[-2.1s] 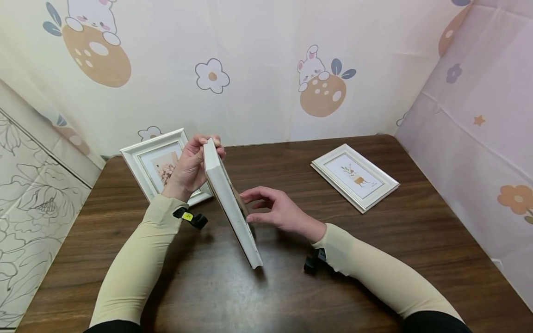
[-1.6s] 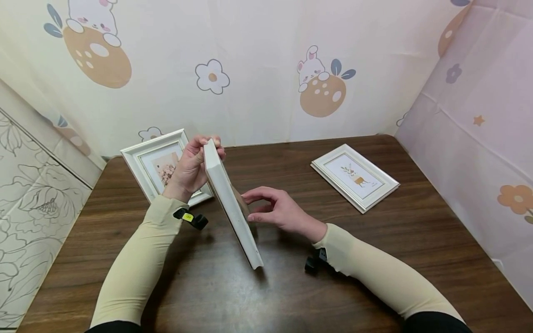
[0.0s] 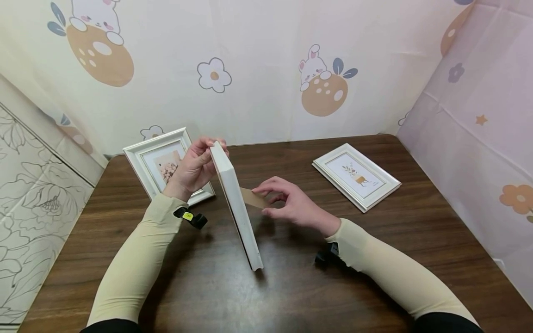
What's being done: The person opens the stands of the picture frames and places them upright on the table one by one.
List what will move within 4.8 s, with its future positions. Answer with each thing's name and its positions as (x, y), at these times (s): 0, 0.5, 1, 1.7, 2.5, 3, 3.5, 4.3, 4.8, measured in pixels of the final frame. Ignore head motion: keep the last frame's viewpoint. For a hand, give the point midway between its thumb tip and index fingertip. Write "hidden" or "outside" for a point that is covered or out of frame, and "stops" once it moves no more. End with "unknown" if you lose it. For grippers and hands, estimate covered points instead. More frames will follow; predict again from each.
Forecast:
white picture frame with potted plant print: (236, 203) (236, 206) (238, 204) (240, 196) (249, 180) (249, 167) (251, 163) stops
left hand: (218, 149) (220, 151) (221, 150) (220, 147) (222, 140) (222, 134) (229, 132) stops
right hand: (266, 203) (270, 203) (268, 202) (276, 200) (295, 195) (298, 195) (294, 204) (295, 216) (302, 206)

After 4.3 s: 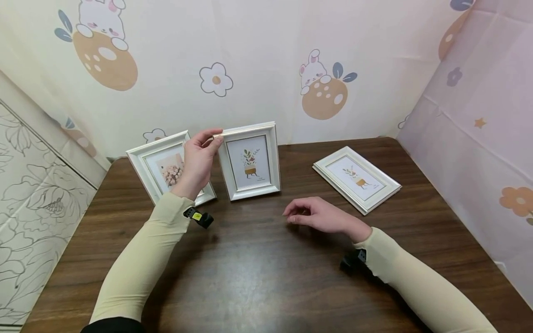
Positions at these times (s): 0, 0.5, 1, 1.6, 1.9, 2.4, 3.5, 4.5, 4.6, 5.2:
left hand: (231, 132) (232, 131) (231, 131) (225, 134) (227, 139) (232, 154) (240, 188) (244, 203) (244, 204) (247, 215)
right hand: (295, 218) (303, 208) (311, 197) (318, 190) (321, 189) (325, 187) (343, 172) (361, 150) (361, 150) (365, 149)

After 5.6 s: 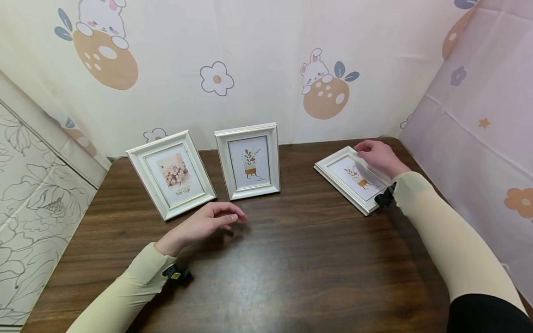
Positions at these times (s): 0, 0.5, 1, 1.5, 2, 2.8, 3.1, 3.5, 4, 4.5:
white picture frame with potted plant print: (357, 179) (357, 179) (357, 179) (357, 178) (357, 176) (361, 172) (362, 173) (365, 173) (370, 175) (371, 175)
left hand: (249, 219) (253, 225) (256, 230) (258, 232) (256, 233) (257, 234) (257, 234) (256, 232) (253, 228) (250, 222)
right hand: (366, 150) (364, 152) (359, 149) (358, 147) (360, 146) (364, 136) (365, 136) (368, 137) (373, 137) (376, 136)

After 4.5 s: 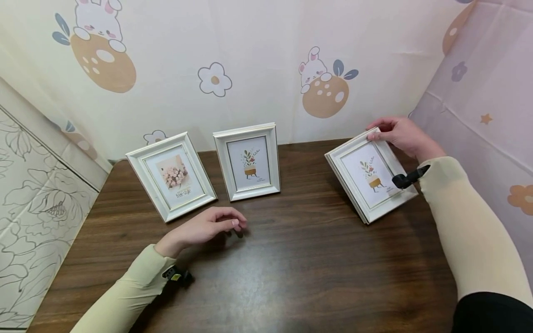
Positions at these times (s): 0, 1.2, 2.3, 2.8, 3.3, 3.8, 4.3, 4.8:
white picture frame with potted plant print: (370, 175) (369, 179) (357, 174) (347, 175) (341, 181) (338, 186) (338, 190) (332, 191)
left hand: (250, 223) (247, 220) (253, 223) (261, 229) (258, 223) (252, 210) (270, 212) (296, 217)
right hand: (377, 134) (388, 137) (384, 130) (375, 128) (369, 132) (364, 134) (363, 136) (358, 140)

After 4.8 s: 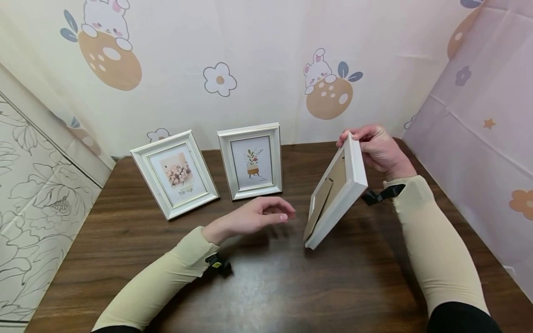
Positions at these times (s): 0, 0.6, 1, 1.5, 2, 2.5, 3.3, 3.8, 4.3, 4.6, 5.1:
white picture frame with potted plant print: (335, 192) (340, 194) (341, 194) (341, 194) (340, 193) (341, 195) (346, 199) (353, 202) (351, 200) (350, 198) (354, 193)
left hand: (299, 217) (318, 229) (319, 228) (321, 228) (320, 230) (319, 233) (316, 232) (310, 228) (307, 224) (306, 224) (296, 223)
right hand: (362, 142) (363, 139) (362, 138) (364, 138) (362, 137) (363, 139) (365, 142) (366, 145) (366, 144) (369, 144) (377, 141)

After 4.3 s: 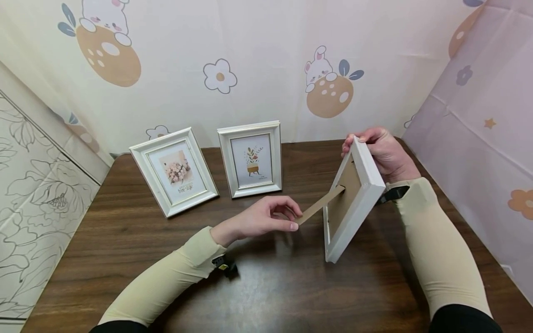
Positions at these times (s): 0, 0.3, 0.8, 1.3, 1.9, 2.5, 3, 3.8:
white picture frame with potted plant print: (351, 199) (351, 197) (354, 192) (351, 186) (350, 170) (347, 159) (343, 159) (339, 160)
left hand: (307, 223) (306, 223) (296, 222) (282, 215) (266, 211) (249, 205) (235, 202) (232, 204)
right hand: (367, 143) (370, 143) (379, 140) (385, 138) (393, 130) (393, 126) (386, 126) (382, 128)

